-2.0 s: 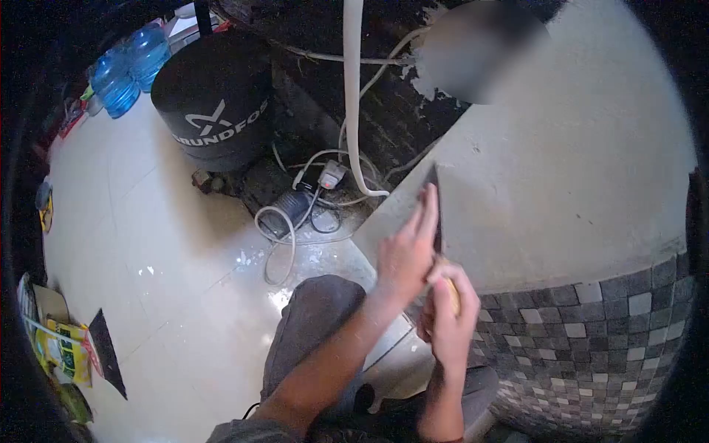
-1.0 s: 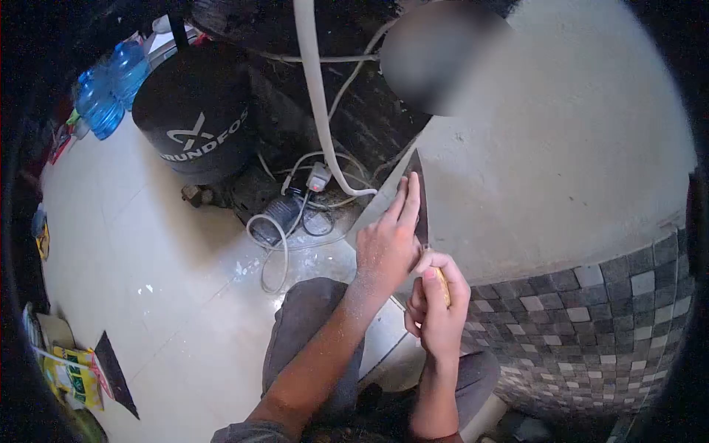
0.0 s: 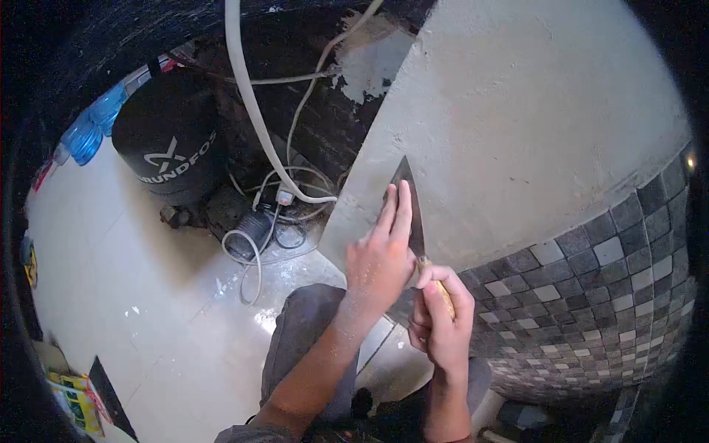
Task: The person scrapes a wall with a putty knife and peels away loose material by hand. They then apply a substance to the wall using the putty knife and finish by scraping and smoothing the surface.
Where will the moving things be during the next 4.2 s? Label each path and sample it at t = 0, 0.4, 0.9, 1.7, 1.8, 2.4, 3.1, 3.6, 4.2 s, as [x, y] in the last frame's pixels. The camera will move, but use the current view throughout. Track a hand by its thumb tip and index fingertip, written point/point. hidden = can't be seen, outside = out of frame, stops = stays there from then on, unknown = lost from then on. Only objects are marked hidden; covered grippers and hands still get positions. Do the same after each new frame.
wide putty knife with yellow wooden handle: [418, 238] [407, 232] [393, 232] [403, 226] [392, 212] [391, 216] [396, 225] [428, 175] [434, 153]
left hand: [399, 247]/[400, 180] [397, 235]/[386, 174] [384, 235]/[378, 175] [389, 228]/[385, 163] [386, 220]/[374, 154] [379, 224]/[375, 154] [382, 235]/[373, 166] [407, 179]/[402, 101] [411, 167]/[412, 75]
right hand: [427, 279]/[417, 282] [412, 269]/[403, 273] [397, 274]/[388, 277] [405, 267]/[397, 268] [398, 251]/[389, 253] [399, 245]/[387, 247] [398, 265]/[389, 267] [443, 225]/[430, 228] [446, 211]/[430, 213]

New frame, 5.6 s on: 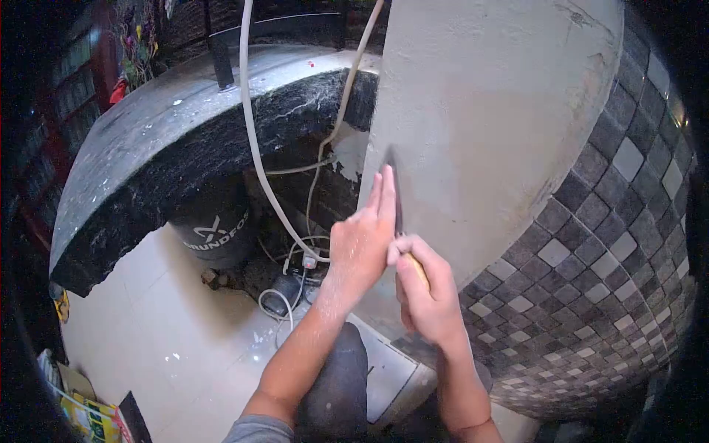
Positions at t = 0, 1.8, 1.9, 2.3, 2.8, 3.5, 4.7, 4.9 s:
wide putty knife with yellow wooden handle: [399, 221] hidden [410, 343] [461, 320] [467, 351] [536, 200] [522, 188] [515, 188]
small scraper with reddish-brown handle: hidden hidden hidden hidden [397, 356] [378, 336] [342, 325] [342, 323]

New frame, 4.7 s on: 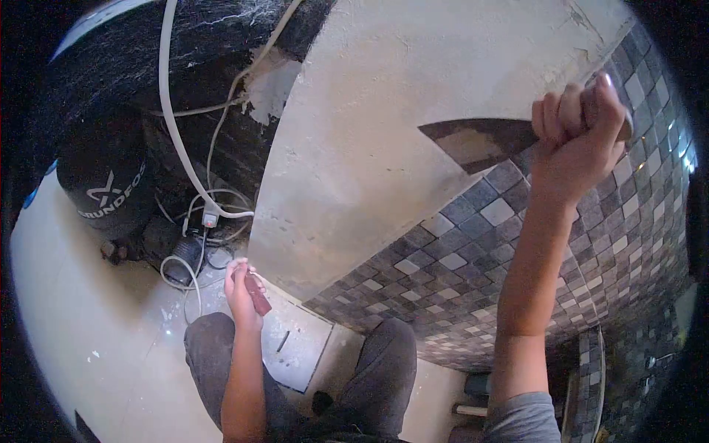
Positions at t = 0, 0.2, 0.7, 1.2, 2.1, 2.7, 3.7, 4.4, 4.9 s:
wide putty knife with yellow wooden handle: [504, 140] [492, 138] [480, 148] [500, 127] [462, 159] [478, 188] [488, 332] [465, 331] [464, 333]
small scraper with reddish-brown handle: [256, 292] [255, 290] [255, 287] [257, 287] [253, 288] [249, 286] [295, 286] [317, 284] [317, 284]
left hand: [241, 264]/[244, 261] [241, 262]/[244, 259] [242, 260]/[244, 257] [243, 259]/[246, 258] [238, 258]/[242, 256] [235, 258]/[237, 255] [303, 264]/[296, 244] [324, 278]/[305, 237] [327, 279]/[307, 238]
right hand: [607, 79]/[589, 123] [586, 65]/[572, 112] [582, 86]/[558, 118] [613, 69]/[592, 111] [540, 70]/[533, 121] [609, 177]/[581, 200] [567, 342]/[539, 351] [534, 360]/[499, 368] [519, 359]/[485, 364]

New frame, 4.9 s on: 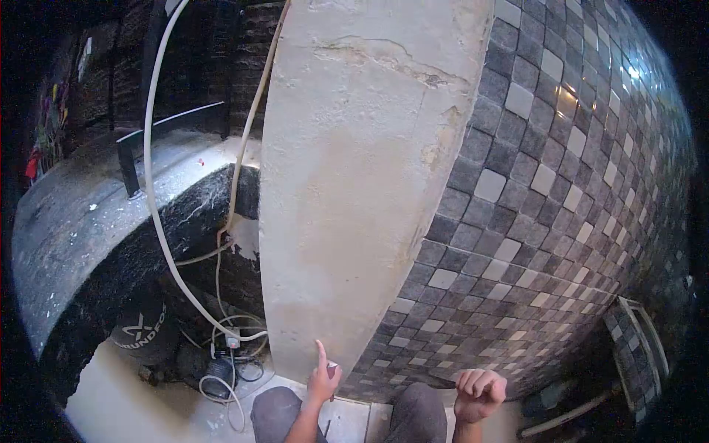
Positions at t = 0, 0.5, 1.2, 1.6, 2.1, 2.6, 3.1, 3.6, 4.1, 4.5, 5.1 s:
wide putty knife with yellow wooden handle: [445, 380] [470, 349] [509, 286] [474, 247] [477, 271] [518, 218] [473, 259] [368, 355] [397, 257] [416, 242] [438, 213]
small scraper with reddish-brown handle: [332, 374] [331, 377] [333, 378] [332, 378] [331, 379] [330, 378] [328, 378] [327, 383] [348, 307] [354, 268] hidden
left hand: [340, 368]/[314, 341] [339, 370]/[313, 342] [339, 369]/[313, 342] [338, 370]/[313, 341] [337, 370]/[314, 341] [337, 372]/[314, 342] [336, 372]/[313, 342] [313, 354]/[341, 352] [371, 258]/[357, 243] [396, 251]/[375, 235] [393, 224]/[437, 175]
right hand: [501, 384]/[476, 397] [465, 400]/[448, 407] [602, 325]/[569, 338] [581, 276]/[539, 287] [585, 343]/[537, 337] [630, 277]/[584, 268] [595, 326]/[530, 317] outside/[380, 433] [419, 348]/[415, 325] [434, 295]/[446, 247] [441, 272]/[439, 241]

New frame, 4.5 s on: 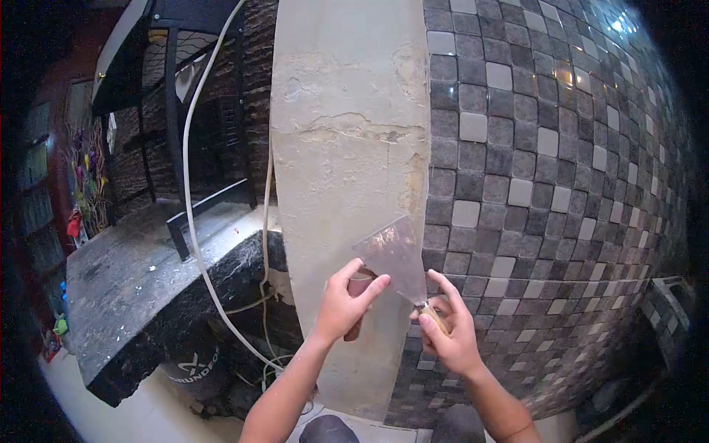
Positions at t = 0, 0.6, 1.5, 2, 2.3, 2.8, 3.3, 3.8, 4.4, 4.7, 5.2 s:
wide putty knife with yellow wooden handle: [404, 275] [409, 250] [411, 235] [415, 225] [416, 219] [378, 335] hidden hidden hidden hidden hidden
small scraper with reddish-brown handle: [357, 301] hidden hidden hidden hidden hidden hidden [393, 178] [394, 181] [397, 175] [398, 170]
left hand: [388, 284]/[373, 274] [377, 264]/[401, 220] [381, 234]/[407, 192] [384, 226]/[408, 184] [383, 217]/[407, 174] [371, 185]/[385, 141] unknown
right hand: [421, 318]/[432, 275] [416, 298]/[415, 272] [416, 269]/[410, 264] [424, 259]/[417, 258] [423, 251]/[416, 248] [401, 364]/[395, 364] unknown

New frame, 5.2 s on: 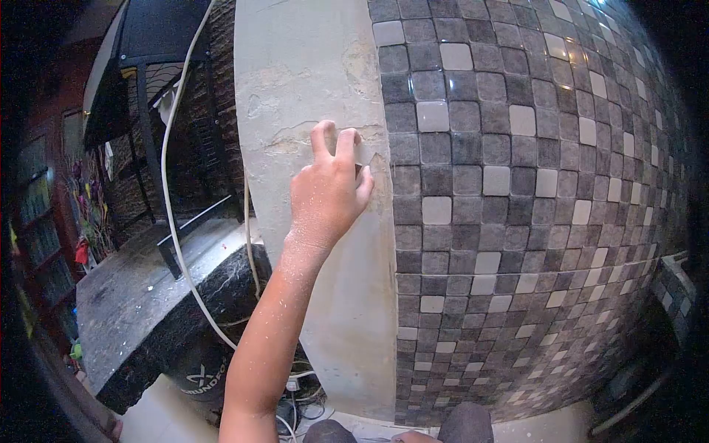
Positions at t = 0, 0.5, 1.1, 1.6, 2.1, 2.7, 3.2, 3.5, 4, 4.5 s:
wide putty knife with yellow wooden handle: hidden hidden hidden hidden [418, 422] [438, 156] [401, 51] [410, 52] [407, 60] [405, 62]
small scraper with reddish-brown handle: [358, 173] [358, 169] [356, 170] [355, 176] [349, 184] [354, 172] [354, 168] [349, 180] [350, 177] [347, 187]
left hand: [360, 172]/[348, 138] [362, 168]/[350, 140] [361, 168]/[348, 142] [360, 168]/[354, 144] [355, 179]/[354, 146] [368, 163]/[354, 140] [373, 161]/[353, 139] [373, 167]/[351, 139] [370, 167]/[350, 142] [368, 173]/[351, 145]
right hand: outside outside outside outside [419, 423]/[413, 421] [483, 216]/[478, 203] [445, 104]/[438, 82] [448, 105]/[445, 81] [448, 111]/[441, 88] [447, 114]/[442, 91]

